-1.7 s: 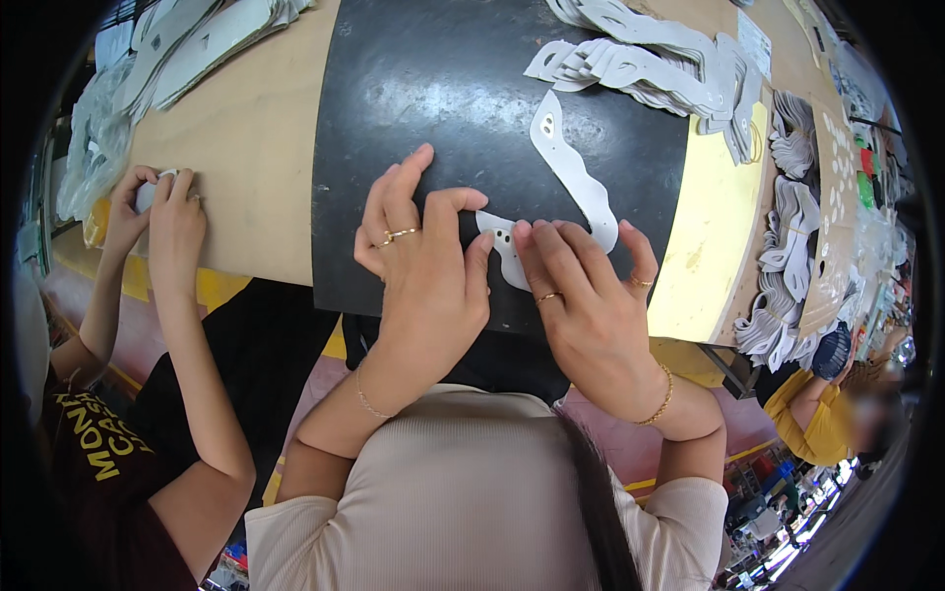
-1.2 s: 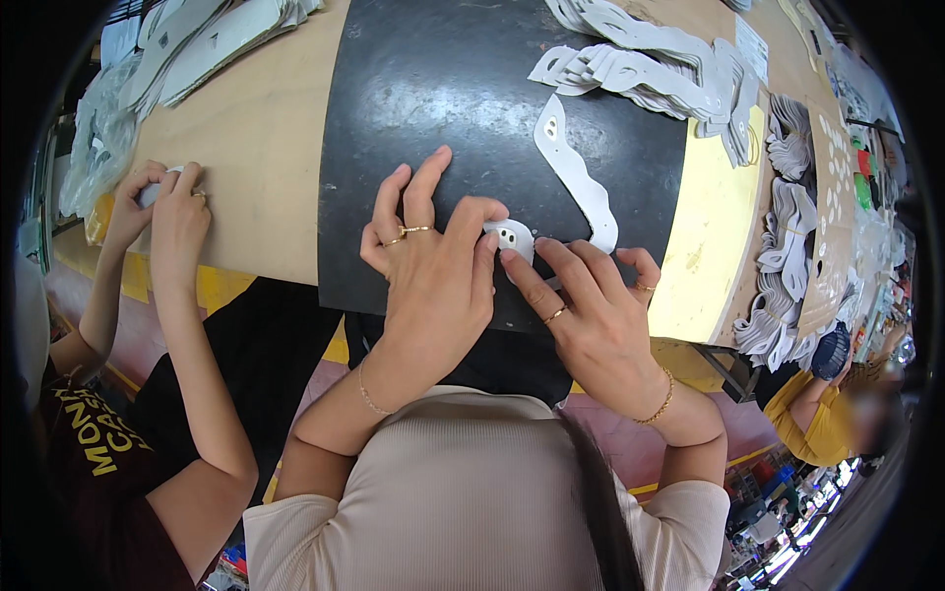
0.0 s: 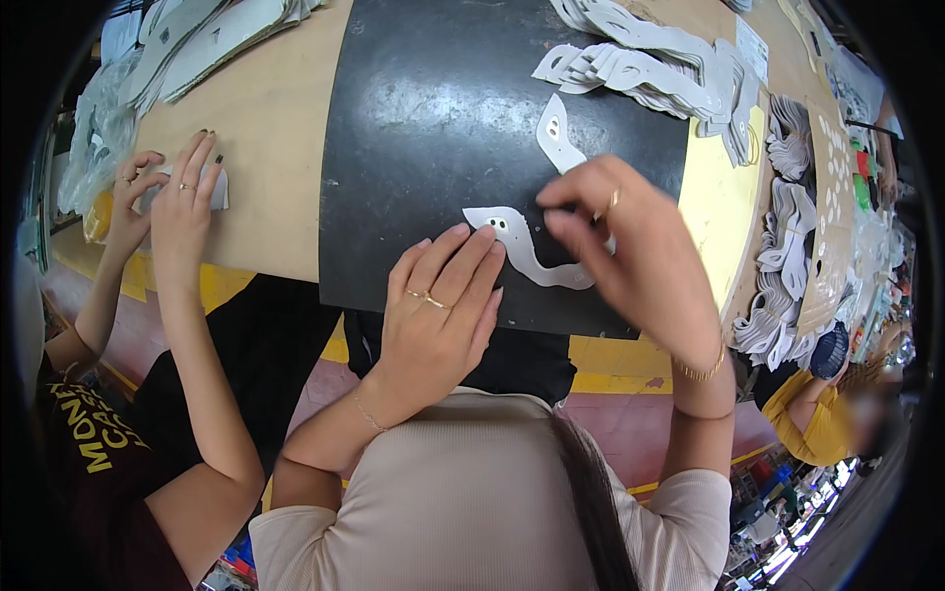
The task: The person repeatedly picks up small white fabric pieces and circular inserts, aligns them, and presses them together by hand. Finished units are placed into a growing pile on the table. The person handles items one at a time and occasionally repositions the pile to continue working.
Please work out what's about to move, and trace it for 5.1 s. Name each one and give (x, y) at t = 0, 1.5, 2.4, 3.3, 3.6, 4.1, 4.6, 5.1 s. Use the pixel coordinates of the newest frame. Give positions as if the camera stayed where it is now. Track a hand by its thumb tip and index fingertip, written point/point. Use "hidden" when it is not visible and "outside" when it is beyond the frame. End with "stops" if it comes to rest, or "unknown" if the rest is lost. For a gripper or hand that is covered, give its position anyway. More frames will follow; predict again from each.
white wavy U-shaped fabric piece: (543, 275) (555, 276) (600, 201) (591, 195) stops
left hand: (488, 295)/(500, 252) (479, 274)/(496, 249) (472, 221)/(462, 191) (496, 253)/(494, 222) (492, 254)/(491, 225) (487, 246)/(486, 223) (494, 233)/(484, 217) (499, 215)/(477, 192)
right hand: (558, 229)/(547, 208) (511, 195)/(521, 181) (516, 291)/(512, 236) (528, 285)/(519, 219) (527, 281)/(522, 221) (529, 283)/(519, 220) (526, 282)/(518, 222) (518, 283)/(522, 221)

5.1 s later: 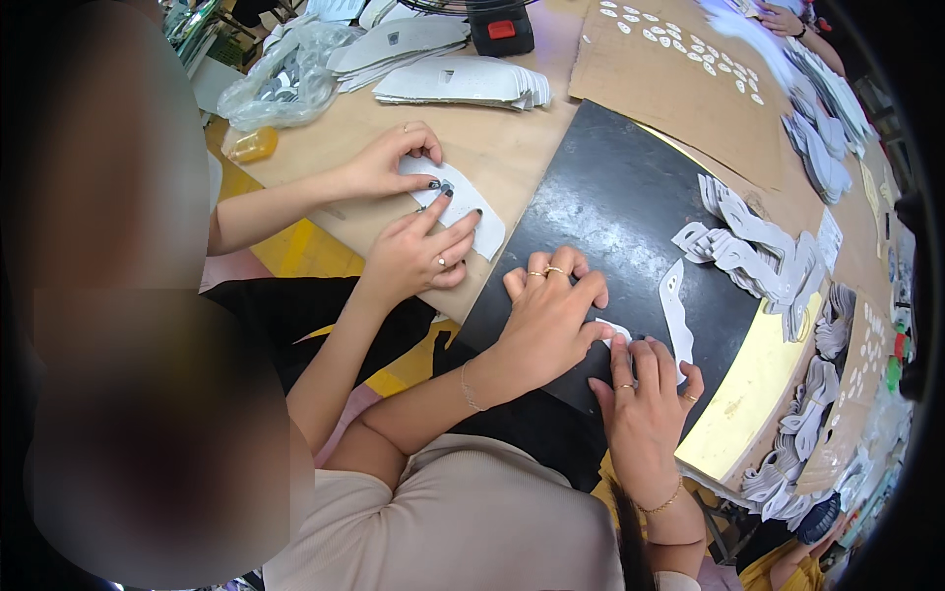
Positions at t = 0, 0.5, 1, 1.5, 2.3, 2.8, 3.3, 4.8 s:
white wavy U-shaped fabric piece: (681, 337) (682, 340) (665, 377) (666, 380) (808, 272) (813, 264) stops
white wavy U-shaped fabric piece: hidden hidden hidden hidden hidden hidden (757, 232) (763, 365)
left hand: (607, 329)/(599, 307) (604, 319)/(598, 302) (589, 308)/(591, 290) (591, 314)/(601, 302) (581, 308)/(590, 301) (611, 272)/(625, 253) (682, 74)/(674, 66) (623, 359)/(643, 353)
right hand: (599, 385)/(622, 340) (584, 383)/(619, 338) (650, 384)/(694, 356) (656, 388)/(671, 391) (811, 255)/(807, 248) (736, 243)/(742, 221) (751, 246)/(758, 239) (682, 387)/(704, 361)

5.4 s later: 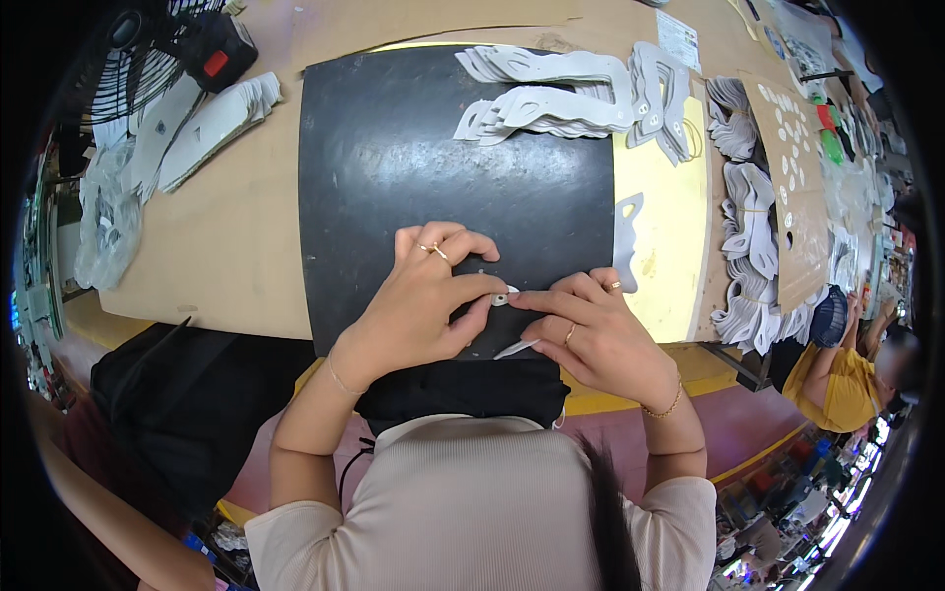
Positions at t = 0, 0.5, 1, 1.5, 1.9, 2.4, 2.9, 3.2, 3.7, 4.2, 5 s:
white wavy U-shaped fabric piece: (623, 273) (604, 266) (599, 253) (598, 252) (599, 253) (601, 251) stops
left hand: (478, 303)/(497, 296) (460, 326)/(466, 303) (479, 317)/(471, 309) (480, 315)/(469, 310) (479, 316)/(470, 311) (481, 313)/(474, 300) (483, 325)/(497, 303) (483, 329)/(504, 309) (483, 348)/(496, 326) (502, 354)/(501, 344) (515, 358)/(510, 344)
right hand: (535, 346)/(537, 337) (534, 326)/(532, 313) (521, 299)/(534, 299) (517, 297)/(533, 295) (521, 297)/(533, 296) (523, 295)/(531, 290) (524, 295)/(531, 288) (523, 295)/(531, 287) (523, 291)/(532, 286) (536, 296)/(547, 282) (532, 293)/(546, 287)

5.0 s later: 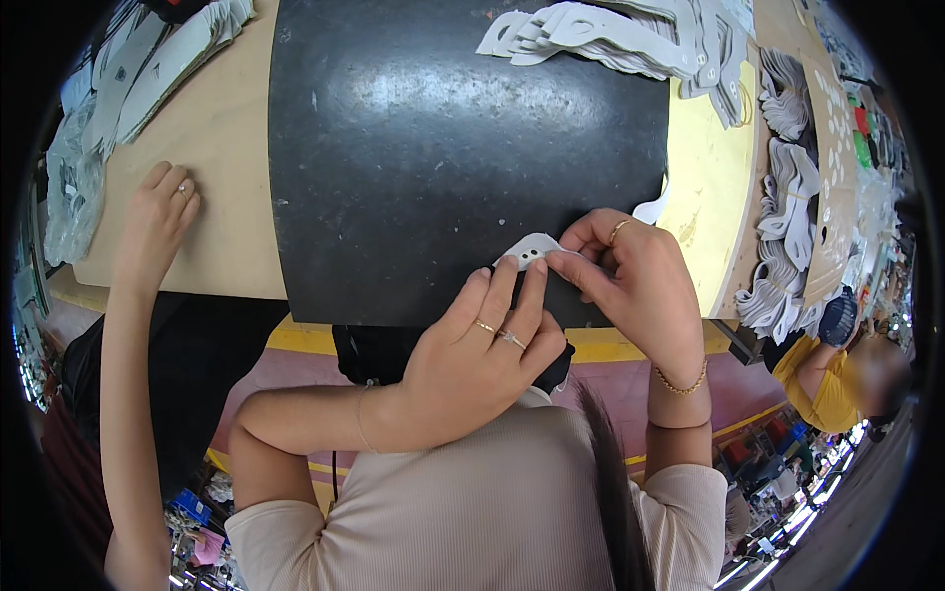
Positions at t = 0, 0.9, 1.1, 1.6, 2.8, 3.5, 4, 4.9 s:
white wavy U-shaped fabric piece: (647, 213) (675, 224) (675, 221) (680, 220) (681, 217) (597, 285) (610, 289) (617, 290)
left hand: (529, 332)/(526, 315) (516, 329)/(532, 302) (517, 330)/(534, 301) (525, 336)/(543, 302) (533, 334)/(544, 297) (530, 345)/(563, 294) (526, 337)/(564, 294) (521, 335)/(552, 294)
right hand: (555, 256)/(571, 250) (557, 249)/(565, 244) (555, 246)/(563, 244) (549, 252)/(565, 248) (546, 251)/(568, 243) (548, 235)/(564, 222) stops

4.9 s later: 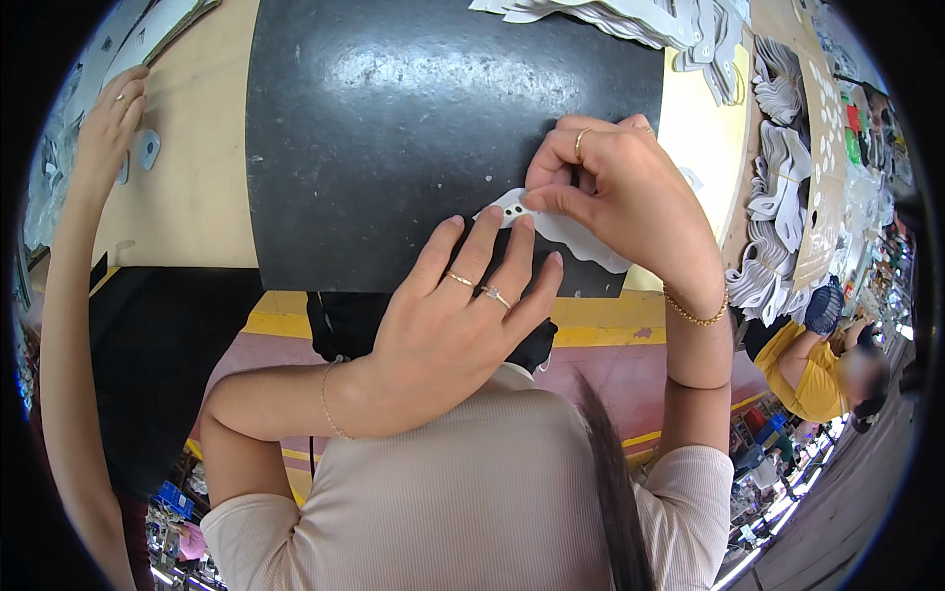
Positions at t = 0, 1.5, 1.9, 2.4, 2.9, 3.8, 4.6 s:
white wavy U-shaped fabric piece: (608, 259) (600, 255) (604, 252) (610, 250) (603, 251) (648, 224) (641, 227)
small white oval insert with two holes: (512, 210) (510, 196) (509, 189) (501, 190) (494, 189) (508, 188) (500, 196)
left hand: (506, 307)/(539, 263) (479, 301)/(510, 244) (486, 299)/(506, 215) (485, 300)/(502, 214) (482, 296)/(499, 211) (478, 172)/(475, 146) (474, 178)/(468, 155)
right hand: (535, 195)/(551, 186) (549, 203)/(511, 180) (567, 195)/(512, 176) (564, 186)/(510, 175) (571, 195)/(525, 182) (509, 261)/(512, 211) (506, 265)/(500, 214)

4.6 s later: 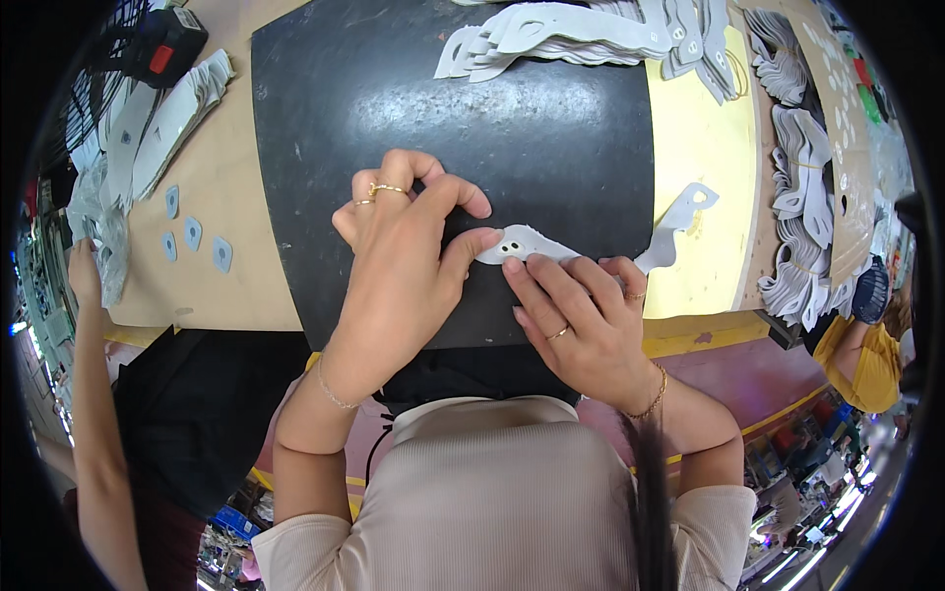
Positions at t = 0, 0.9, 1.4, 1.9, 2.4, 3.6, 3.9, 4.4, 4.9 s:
white wavy U-shaped fabric piece: (653, 257) (652, 257) (665, 231) (674, 222) (670, 235) (664, 250) (662, 251) (625, 283) (597, 247)
small white oval insert with two holes: (511, 247) (512, 241) (512, 242) (506, 237) (513, 238) (508, 249) (507, 246) (514, 236) (497, 232)
left hand: (484, 234)/(473, 215) (468, 243)/(483, 220) (480, 283)/(492, 248) (466, 296)/(486, 243) (477, 292)/(498, 251) (484, 268)/(484, 245) (487, 260)/(488, 239) (486, 249)/(480, 218) (482, 244)/(478, 213)
right hand: (529, 308)/(511, 265) (533, 302)/(514, 255) (551, 283)/(529, 247) (557, 252)/(520, 236) (534, 250)/(526, 224) (523, 266)/(519, 239) (520, 260)/(519, 238) (672, 187)/(690, 145) (614, 196)/(639, 185)

